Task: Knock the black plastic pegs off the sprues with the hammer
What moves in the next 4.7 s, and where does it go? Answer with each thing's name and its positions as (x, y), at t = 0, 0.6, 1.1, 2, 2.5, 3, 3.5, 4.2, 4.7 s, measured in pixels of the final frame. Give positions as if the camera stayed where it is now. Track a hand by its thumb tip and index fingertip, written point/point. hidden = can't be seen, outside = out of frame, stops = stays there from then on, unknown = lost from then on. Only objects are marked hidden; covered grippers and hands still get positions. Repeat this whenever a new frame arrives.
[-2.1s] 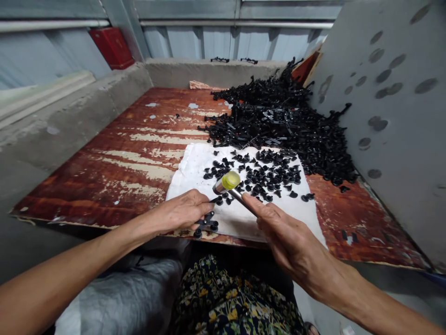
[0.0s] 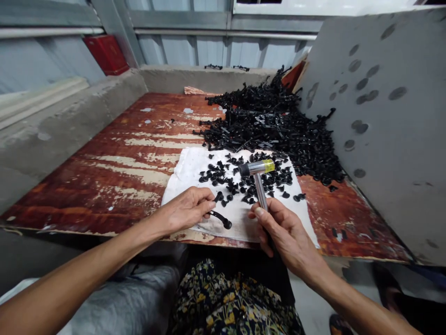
hammer with yellow and black tips: (261, 197) (258, 199) (258, 199) (250, 188) (238, 196) (253, 194) (278, 188) (283, 182) (251, 183)
black plastic sprue: (212, 212) (213, 211) (213, 211) (213, 211) (212, 213) (203, 203) (127, 150) stops
black plastic sprue: hidden hidden hidden hidden hidden hidden hidden (217, 169) (223, 205)
left hand: (218, 206)/(211, 211) (220, 203)/(210, 209) (219, 205)/(211, 210) (216, 203)/(207, 211) (214, 204)/(207, 212) (201, 190)/(195, 198) (225, 139)/(218, 147) (228, 165)/(231, 154) (229, 214)/(233, 200)
right hand: (254, 206)/(254, 217) (253, 209)/(254, 218) (253, 209)/(254, 219) (268, 220)/(248, 185) (264, 224)/(240, 191) (261, 205)/(247, 183) (280, 187)/(275, 178) (282, 188)/(270, 189) (239, 196)/(242, 201)

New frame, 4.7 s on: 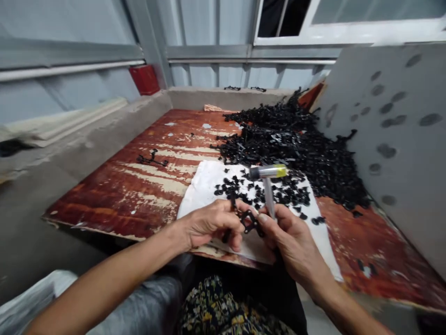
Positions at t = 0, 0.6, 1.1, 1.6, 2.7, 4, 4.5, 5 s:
hammer with yellow and black tips: (270, 202) (282, 214) (282, 213) (282, 214) (281, 216) (253, 210) (248, 217) (291, 220)
black plastic sprue: (240, 221) (229, 217) (229, 220) (232, 211) (219, 210) (220, 208) (219, 212) (231, 228)
left hand: (247, 232)/(250, 217) (239, 216)/(228, 212) (237, 214)/(229, 211) (234, 207)/(231, 206) (220, 205)/(219, 206) (224, 205)/(218, 202) (225, 206)/(218, 204) (241, 217)/(232, 227)
right hand: (258, 214)/(259, 219) (274, 222)/(273, 228) (276, 222)/(274, 227) (277, 225)/(273, 228) (274, 225)/(271, 227) (279, 243)/(255, 208) (277, 254)/(251, 214) (295, 228)/(287, 204)

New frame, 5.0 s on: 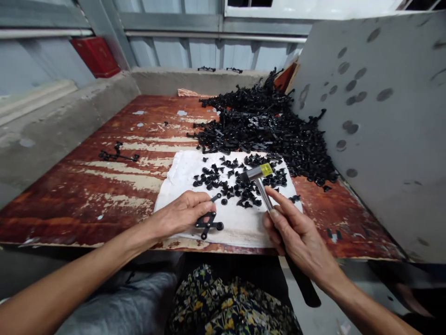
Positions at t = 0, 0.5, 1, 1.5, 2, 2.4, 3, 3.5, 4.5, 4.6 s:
hammer with yellow and black tips: (267, 202) (268, 199) (267, 199) (267, 199) (266, 199) (252, 201) (254, 197) (240, 202) (242, 206) (246, 204)
black plastic sprue: (208, 220) (214, 219) (214, 220) (214, 219) (212, 219) (212, 219) (212, 218) (211, 219) (224, 236) (224, 227)
left hand: (218, 206)/(210, 218) (223, 205)/(212, 220) (223, 205)/(212, 220) (229, 205)/(214, 217) (223, 206)/(208, 217) (219, 206)/(205, 214) (219, 207)/(205, 215) (219, 207)/(206, 215) (235, 221)/(218, 233) (225, 208)/(216, 220)
right hand: (270, 209)/(263, 186) (270, 206)/(262, 186) (270, 206)/(262, 185) (270, 206)/(261, 186) (271, 207)/(261, 186) (265, 221)/(248, 192) (274, 227)/(258, 189) (269, 230)/(244, 197) (236, 219)/(241, 224) (238, 214)/(244, 223)

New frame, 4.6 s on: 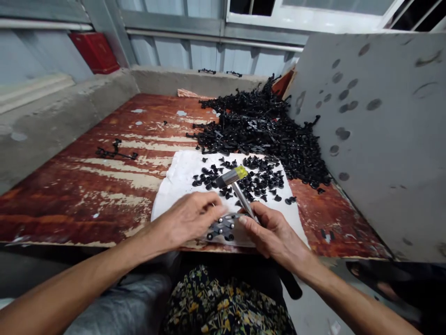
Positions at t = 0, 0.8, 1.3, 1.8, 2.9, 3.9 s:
hammer with yellow and black tips: (245, 204) (256, 211) (252, 208) (260, 208) (243, 197) (262, 197)
black plastic sprue: (223, 226) (213, 216) (205, 216) (210, 211) (209, 210) (205, 198)
left hand: (225, 207)/(215, 219) (229, 212)/(213, 219) (218, 209)/(206, 219) (224, 204)/(217, 213) (226, 205)/(212, 213) (206, 195)/(197, 203)
right hand: (237, 214)/(242, 222) (259, 220)/(248, 211) (257, 219)/(246, 205) (263, 217)/(252, 210) (262, 224)/(244, 191) (262, 213)/(257, 191)

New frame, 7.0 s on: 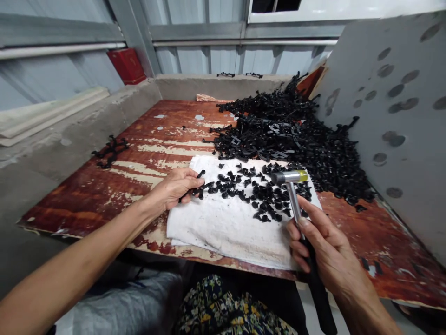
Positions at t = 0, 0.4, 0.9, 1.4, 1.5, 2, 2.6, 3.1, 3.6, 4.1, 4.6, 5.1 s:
hammer with yellow and black tips: (296, 210) (297, 210) (296, 209) (296, 209) (295, 209) (274, 211) (222, 186) (222, 185) (222, 180) (224, 186) (224, 181) (228, 172)
left hand: (210, 183)/(200, 180) (205, 184)/(200, 181) (204, 183)/(201, 181) (203, 184)/(200, 181) (203, 183)/(200, 181) (204, 183)/(200, 180) (204, 185)/(202, 185) (203, 187)/(200, 185) (204, 187)/(199, 187) (205, 188)/(201, 188) (198, 186)/(194, 185) (197, 182)/(191, 182)
right hand: (299, 216)/(291, 196) (298, 216)/(292, 198) (297, 215)/(291, 197) (297, 216)/(291, 197) (296, 216)/(292, 197) (278, 223)/(269, 199) (251, 209)/(224, 185) (249, 209)/(223, 184) (249, 209)/(224, 181) (251, 211)/(226, 184) (251, 199)/(227, 180) (240, 184)/(225, 166)

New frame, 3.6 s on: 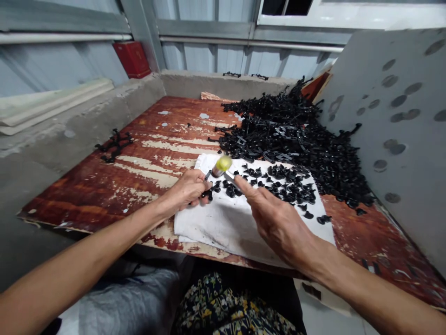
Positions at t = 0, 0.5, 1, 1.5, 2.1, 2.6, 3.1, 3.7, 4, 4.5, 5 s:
hammer with yellow and black tips: (232, 179) (232, 185) (231, 180) (236, 171) (256, 186) (257, 188) (253, 187) (253, 187) (242, 178) (238, 163) (238, 163)
black plastic sprue: (205, 190) (205, 190) (198, 187) (194, 182) (206, 187) stops
right hand: (258, 208)/(234, 179) (259, 210)/(234, 183) (258, 199)/(234, 179) (248, 183)/(232, 165) (265, 199)/(250, 177) (266, 200)/(251, 179) (263, 200)/(249, 179) (264, 200)/(248, 181) (258, 194)/(239, 175) (257, 189)/(238, 163) (255, 191)/(236, 168)

